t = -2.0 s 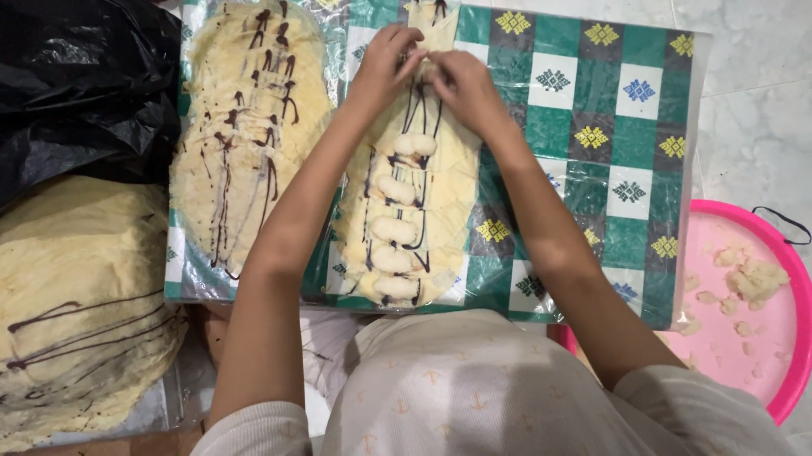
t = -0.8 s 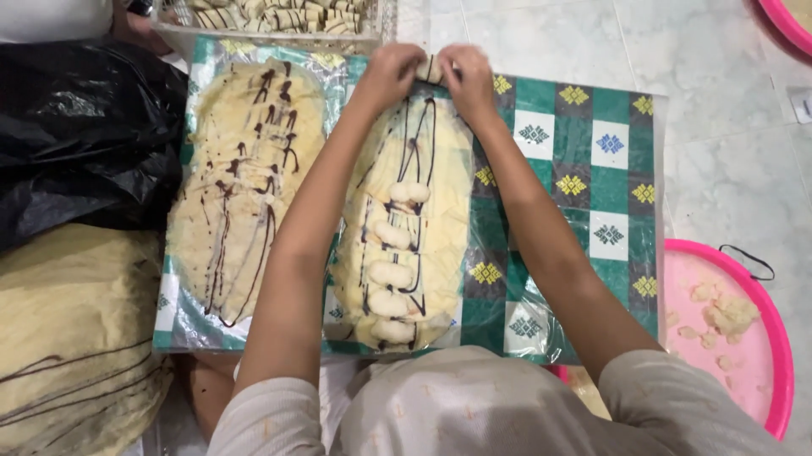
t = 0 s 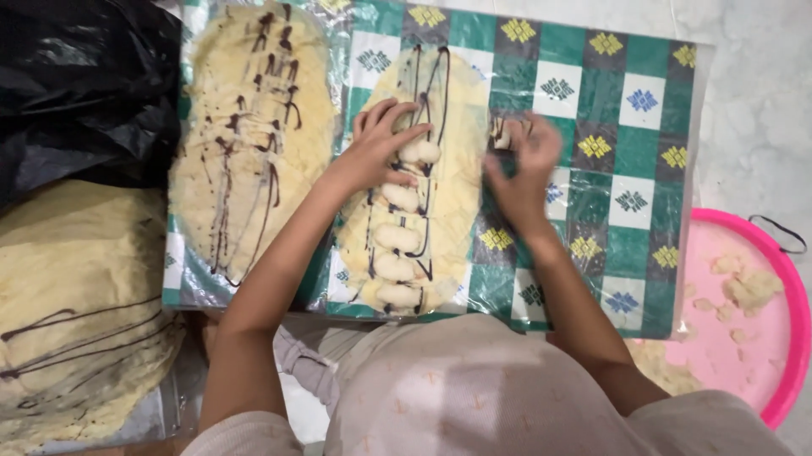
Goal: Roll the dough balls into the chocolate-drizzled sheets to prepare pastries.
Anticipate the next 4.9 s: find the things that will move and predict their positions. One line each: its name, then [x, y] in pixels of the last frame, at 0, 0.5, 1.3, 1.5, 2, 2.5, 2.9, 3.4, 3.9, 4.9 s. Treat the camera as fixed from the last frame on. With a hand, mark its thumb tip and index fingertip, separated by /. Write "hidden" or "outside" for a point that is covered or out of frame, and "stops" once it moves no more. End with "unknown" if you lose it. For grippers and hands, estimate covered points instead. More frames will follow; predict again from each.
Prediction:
dough ball with chocolate-striped wrapper: [417, 152] [415, 132] [406, 119] [421, 118] [418, 117] [437, 116] [426, 118] [424, 115] [422, 91] [428, 47]
left hand: [420, 186]/[434, 129] [420, 165]/[425, 118] [395, 126]/[403, 102] [417, 138]/[401, 99] [378, 118]/[382, 117] [424, 116]/[434, 94] [412, 89]/[415, 77] [416, 97]/[414, 75] [407, 98]/[406, 55] [428, 50]/[433, 27]
right hand: [479, 155]/[506, 118] [422, 127]/[438, 88] [403, 135]/[411, 99] [426, 134]/[449, 100] [448, 143]/[471, 107] [464, 147]/[461, 131] [443, 125]/[435, 114] [423, 136]/[423, 107] [430, 79]/[436, 65] [426, 59]/[425, 33]

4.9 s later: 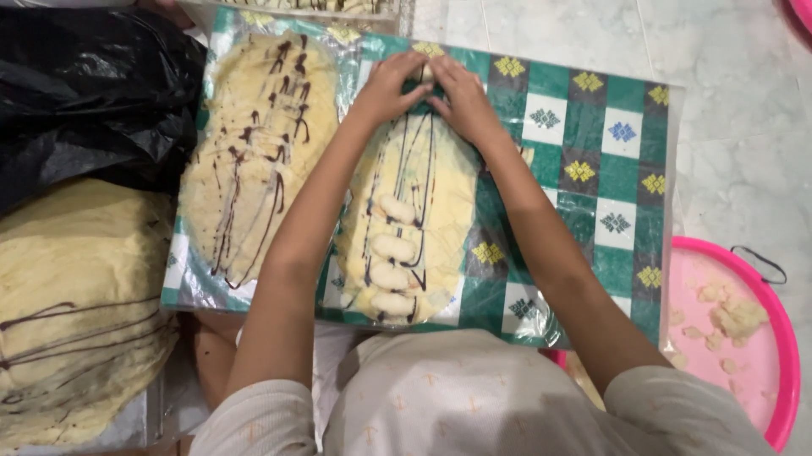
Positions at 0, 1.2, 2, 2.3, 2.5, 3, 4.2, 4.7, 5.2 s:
dough ball with chocolate-striped wrapper: [428, 76] [517, 128] stops
dough ball with chocolate-striped wrapper: [397, 209] [400, 189] [398, 175] [408, 178] [405, 175] [413, 187] [396, 168] stops
left hand: [427, 79]/[432, 59] [409, 200]/[408, 158] [378, 185]/[394, 164] [391, 188]/[393, 158] [378, 182]/[389, 162] [418, 197]/[425, 191] [411, 148]/[407, 127] [411, 141]/[414, 120] [400, 141]/[400, 116]
right hand: [425, 86]/[425, 64] [404, 211]/[408, 167] [388, 208]/[397, 171] [396, 208]/[428, 177] [406, 202]/[433, 173] [430, 201]/[443, 175] [396, 199]/[385, 191] [405, 184]/[399, 175] [387, 195]/[400, 158]

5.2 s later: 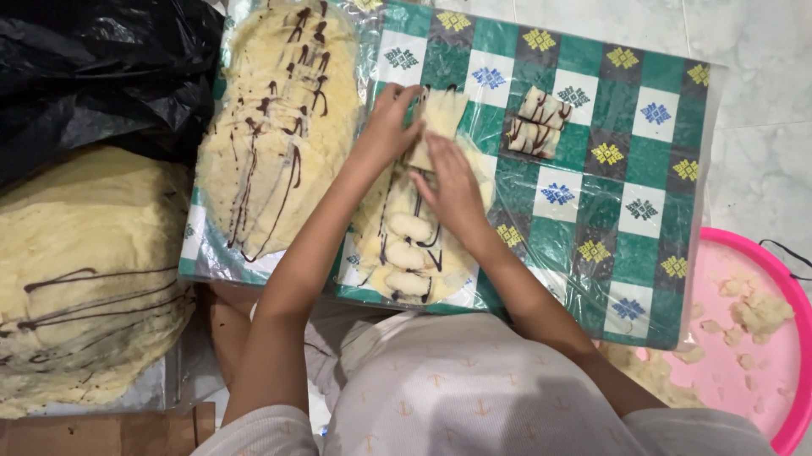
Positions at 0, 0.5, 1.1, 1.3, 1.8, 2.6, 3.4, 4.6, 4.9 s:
dough ball with chocolate-striped wrapper: [546, 109] [546, 109] [546, 109] [546, 109] [546, 109] [537, 105] [530, 133] hidden hidden
dough ball with chocolate-striped wrapper: [422, 149] [435, 126] [440, 117] [448, 97] [444, 84] [481, 116] [429, 125] hidden hidden
left hand: [422, 119]/[424, 92] [417, 133]/[422, 97] [428, 119]/[433, 104] [442, 83]/[442, 67] [443, 90]/[445, 69] [460, 106]/[476, 94] [414, 139]/[411, 117] [388, 231]/[397, 195] [402, 236]/[417, 169]
right hand: [408, 175]/[422, 136] [443, 126]/[445, 105] [439, 132]/[441, 102] [454, 90]/[459, 79] [452, 92]/[450, 70] [540, 81]/[541, 82] [520, 179]/[534, 128] unknown

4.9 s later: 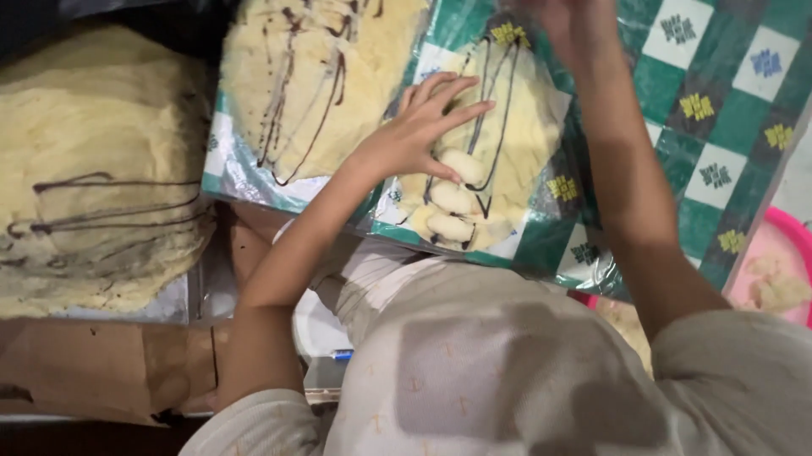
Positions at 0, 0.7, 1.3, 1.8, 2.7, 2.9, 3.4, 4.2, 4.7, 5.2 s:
dough ball with chocolate-striped wrapper: [462, 167] [468, 162] [467, 161] [473, 140] [462, 131] [476, 128] [483, 133] [494, 140] [484, 121] [488, 122]
left hand: [457, 183]/[492, 107] [448, 158]/[446, 140] [452, 157]/[463, 138] [461, 130]/[451, 129] [462, 122]/[466, 92] [468, 135]/[471, 112] [471, 140]/[479, 98] [484, 139]/[497, 130] [481, 96]/[491, 74] [486, 99]/[496, 83]

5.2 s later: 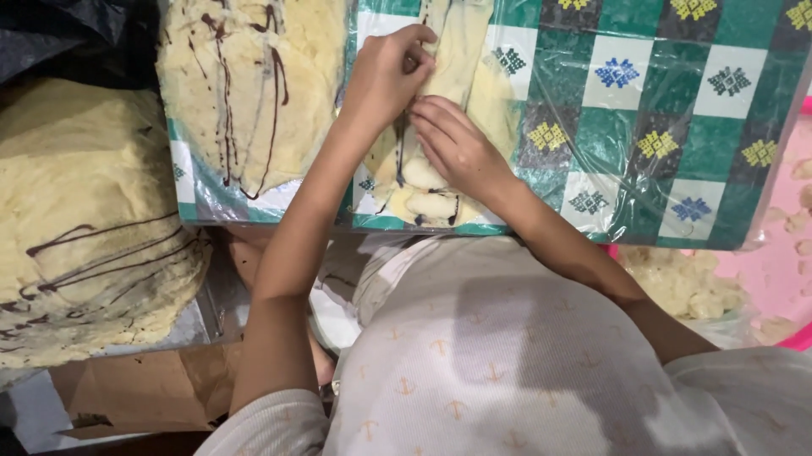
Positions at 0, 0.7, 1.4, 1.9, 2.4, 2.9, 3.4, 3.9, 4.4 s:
dough ball with chocolate-striped wrapper: [438, 86] [439, 90] [440, 57] [439, 54] outside outside hidden hidden hidden
left hand: [427, 63]/[433, 41] [430, 71]/[428, 60] [413, 62]/[423, 30] [422, 66]/[438, 39] outside outside [337, 27]/outside [406, 207]/[416, 140] [431, 174]/[422, 138]
right hand: [415, 134]/[409, 118] [407, 143]/[404, 125] [461, 61]/[452, 35] [447, 80]/[453, 42] outside outside unknown

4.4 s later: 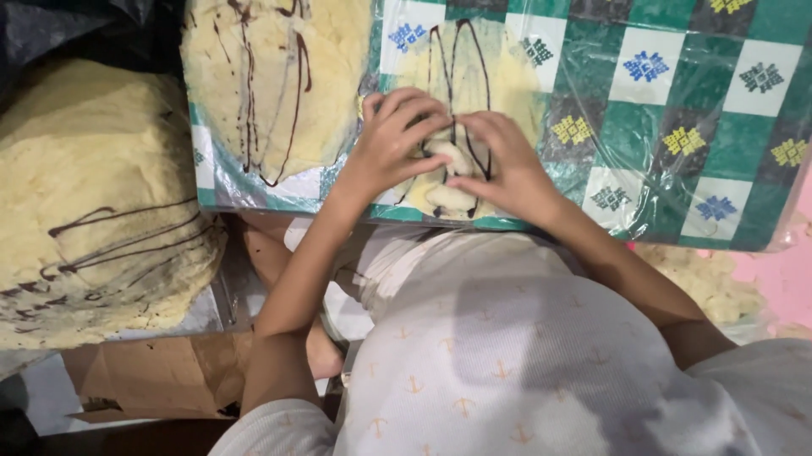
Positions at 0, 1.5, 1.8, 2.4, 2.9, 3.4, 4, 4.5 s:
dough ball with chocolate-striped wrapper: [448, 156] [447, 127] [464, 133] [459, 125] [460, 116] [452, 121] [451, 126] [457, 83]
left hand: [457, 160]/[449, 124] [403, 127]/[412, 120] [455, 150]/[463, 142] [441, 121]/[446, 99] [463, 103]/[461, 76] [435, 101]/[431, 74] [440, 109]/[444, 98] [435, 90]/[435, 55]
right hand: [452, 179]/[459, 118] [478, 160]/[509, 106] [482, 159]/[507, 108] [498, 131]/[497, 123] [435, 167]/[438, 158] [434, 179]/[441, 163] [450, 158]/[455, 133] [478, 81]/[484, 47]

